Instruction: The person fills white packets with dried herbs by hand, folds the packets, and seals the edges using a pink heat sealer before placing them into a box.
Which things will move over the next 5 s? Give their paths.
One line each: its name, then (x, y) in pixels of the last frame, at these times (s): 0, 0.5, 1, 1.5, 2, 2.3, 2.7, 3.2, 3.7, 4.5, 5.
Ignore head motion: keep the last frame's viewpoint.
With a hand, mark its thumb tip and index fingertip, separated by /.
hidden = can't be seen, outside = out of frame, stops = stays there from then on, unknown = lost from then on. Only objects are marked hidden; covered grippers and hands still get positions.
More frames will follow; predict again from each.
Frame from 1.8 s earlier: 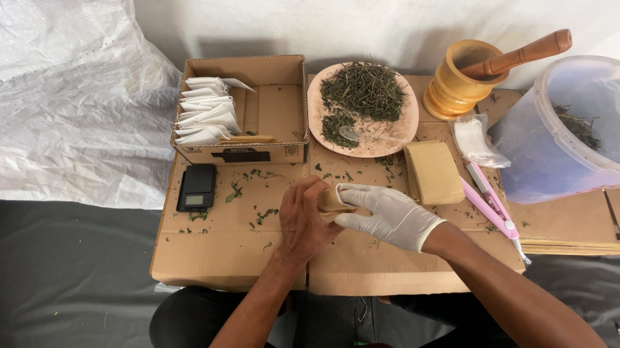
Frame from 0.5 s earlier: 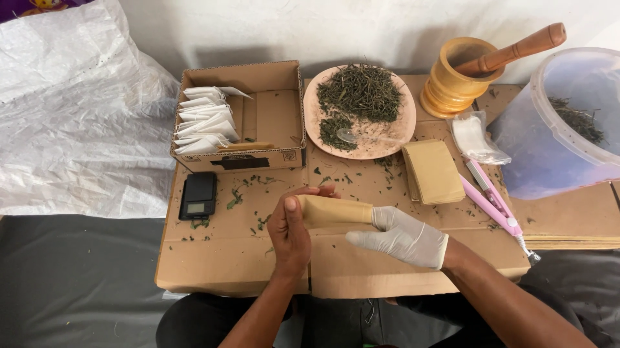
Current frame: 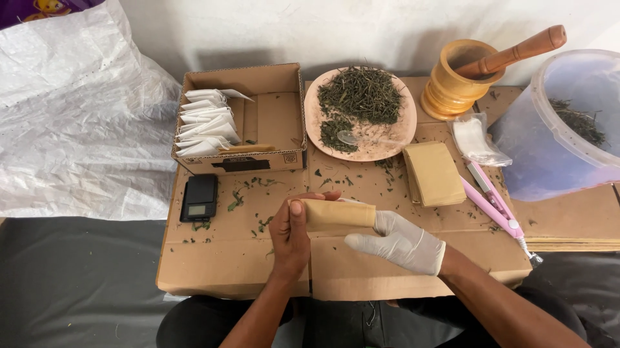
brown paper pouch: (337, 215) (345, 215) (346, 223) (328, 203) (325, 201) (324, 198) (325, 197) (319, 197) (327, 197) (342, 231) (342, 232)
left hand: (292, 202)/(325, 199) (309, 200)/(336, 195) (345, 222)/(355, 199) (313, 200)/(331, 193) (301, 197)/(320, 200) (303, 196)/(321, 198) (305, 197)/(319, 199) (300, 194)/(313, 193) (314, 199)/(330, 194) (321, 205)/(324, 197) (320, 209)/(322, 200)
right hand: (346, 243)/(329, 217) (349, 236)/(336, 215) (346, 241)/(333, 219) (364, 211)/(365, 189) (355, 203)/(358, 182) (350, 200)/(356, 171) (350, 200)/(348, 179) (348, 201)/(347, 189) (348, 191)/(355, 185) (359, 206)/(359, 197) (352, 204)/(348, 191)

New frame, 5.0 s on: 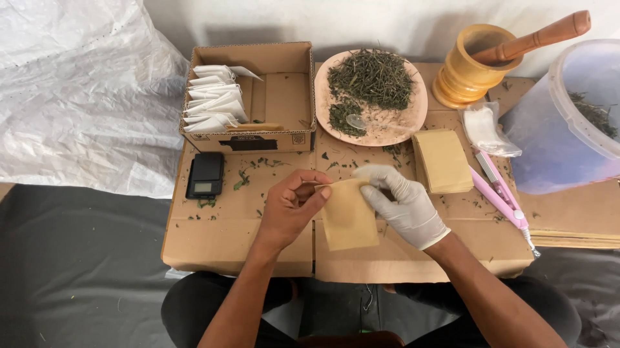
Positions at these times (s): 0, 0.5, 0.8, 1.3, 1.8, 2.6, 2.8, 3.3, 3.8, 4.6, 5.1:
brown paper pouch: (349, 215) (350, 219) (358, 206) (360, 190) (381, 197) (361, 192) (363, 189) (366, 200) (360, 209) (352, 229) (356, 234)
left hand: (327, 190)/(329, 182) (334, 192)/(342, 186) (350, 201)/(349, 180) (344, 195)/(349, 183) (352, 199)/(364, 184) (337, 191)/(348, 177) (340, 195)/(352, 181) (349, 210)/(360, 199) (339, 214)/(352, 204) (363, 250)/(382, 208) (360, 253)/(373, 206)
right hand: (359, 187)/(355, 174) (357, 189)/(354, 183) (375, 184)/(376, 174) (502, 204)/(526, 186) (432, 218)/(432, 199) (378, 202)/(380, 185) (378, 201)/(382, 187) (393, 207)/(394, 202) (386, 226)/(376, 215) (363, 240)/(375, 235) (365, 250)/(364, 258)

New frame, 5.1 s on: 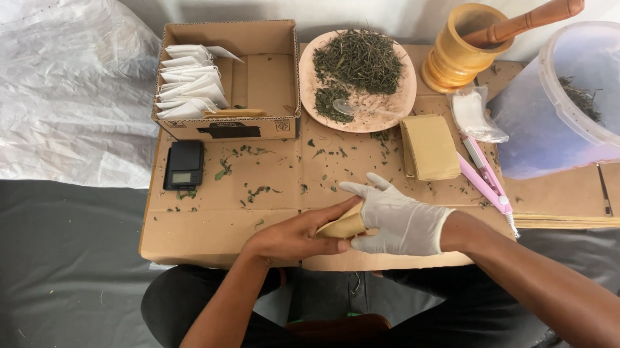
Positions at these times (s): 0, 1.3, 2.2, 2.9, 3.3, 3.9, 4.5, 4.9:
brown paper pouch: (344, 224) (341, 221) (350, 194) (360, 198) (362, 211) (357, 207) (343, 168) (348, 143)
pink heat sealer: (483, 177) (483, 177) (482, 172) (465, 203) (387, 197) (380, 196) (367, 155) (370, 123)
left hand: (347, 246)/(362, 196) (324, 187)/(331, 179) (339, 190)/(346, 189) (338, 191)/(339, 210) (344, 194)/(360, 201) (355, 199)/(356, 168) (346, 148)/(351, 131) (351, 121)/(351, 94)
right hand: (353, 240)/(352, 248) (351, 189)/(346, 178) (467, 178)/(484, 164) (461, 226)/(454, 175) (383, 218)/(385, 182) (380, 208)/(376, 183) (364, 168)/(365, 138) (369, 138)/(368, 109)

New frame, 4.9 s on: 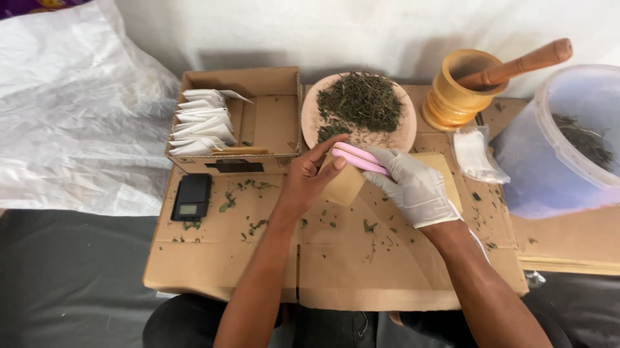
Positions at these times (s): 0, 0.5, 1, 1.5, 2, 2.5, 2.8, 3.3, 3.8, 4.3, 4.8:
brown paper pouch: (343, 181) (345, 184) (354, 182) (351, 179) (354, 176) (354, 179) (352, 180) (351, 180) (347, 182) (325, 173) (259, 109)
pink heat sealer: (366, 161) (370, 164) (375, 168) (377, 165) (382, 159) (379, 159) (378, 159) (377, 159) (375, 162) (425, 152) (499, 191)
left hand: (345, 161)/(345, 135) (348, 167)/(349, 138) (352, 171)/(362, 143) (355, 175)/(356, 141) (338, 160)/(351, 172) (333, 166)/(348, 166) (330, 169)/(346, 166) (329, 169)/(344, 167) (325, 171)/(341, 167) (310, 167)/(320, 151) (247, 98)/(247, 79)
right hand: (365, 176)/(363, 149) (367, 173)/(368, 148) (374, 173)/(373, 150) (376, 173)/(376, 149) (380, 170)/(382, 145) (379, 169)/(381, 144) (378, 170)/(380, 144) (377, 170)/(380, 145) (374, 177)/(379, 145) (411, 166)/(407, 119) (488, 201)/(494, 162)

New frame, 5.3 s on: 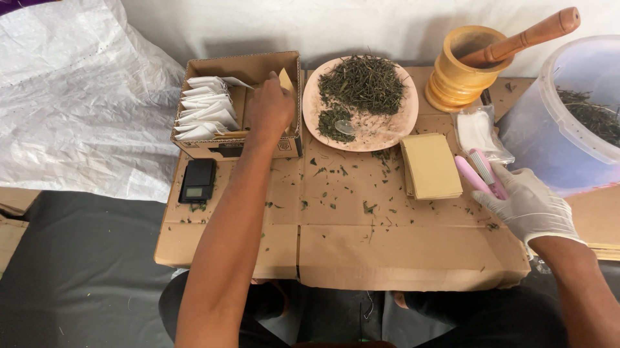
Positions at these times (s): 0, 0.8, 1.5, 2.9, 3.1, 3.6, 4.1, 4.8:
brown paper pouch: (285, 85) (296, 99) (291, 102) (285, 94) (262, 67) (263, 90) (255, 70) (263, 88)
left hand: (284, 91)/(272, 75) (288, 106)/(298, 115) (279, 117)/(280, 117) (281, 88)/(281, 61) (255, 62)/(256, 28) (246, 75)/(250, 71) (238, 59)/(241, 61) (252, 75)/(255, 69)
right hand: (476, 191)/(490, 162) (469, 191)/(478, 156) (471, 189)/(481, 174) (470, 179)/(477, 174) (475, 181)/(483, 170) stops

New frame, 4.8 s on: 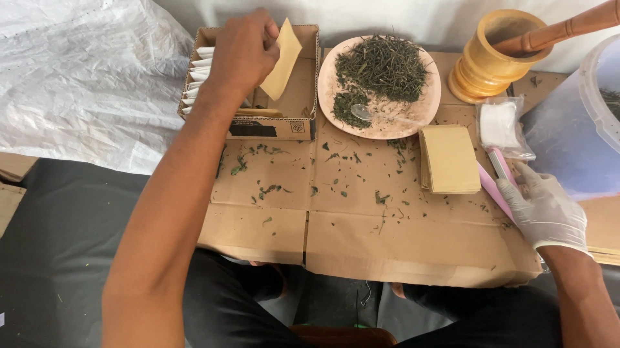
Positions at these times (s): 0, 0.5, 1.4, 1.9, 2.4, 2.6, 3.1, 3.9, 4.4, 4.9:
brown paper pouch: (281, 61) (297, 91) (280, 97) (278, 104) (274, 107) (277, 105) (272, 109) (268, 112) (259, 107) (259, 107)
left hand: (271, 46)/(274, 39) (298, 73)/(297, 65) (262, 83)/(276, 87) (262, 97)/(262, 98) (249, 98)/(258, 98) (269, 105)/(285, 94) (259, 101)/(267, 103) (274, 131)/(272, 107) (278, 108)/(274, 66) (344, 179)/(342, 180)
right hand: (501, 178)/(508, 163) (501, 177)/(508, 164) (500, 178)/(502, 164) (500, 178)/(505, 165) (499, 178)/(503, 175) (500, 177)/(505, 168) (499, 179)/(505, 172) (498, 175)/(505, 170) (500, 173)/(506, 168) (459, 180)/(453, 163)

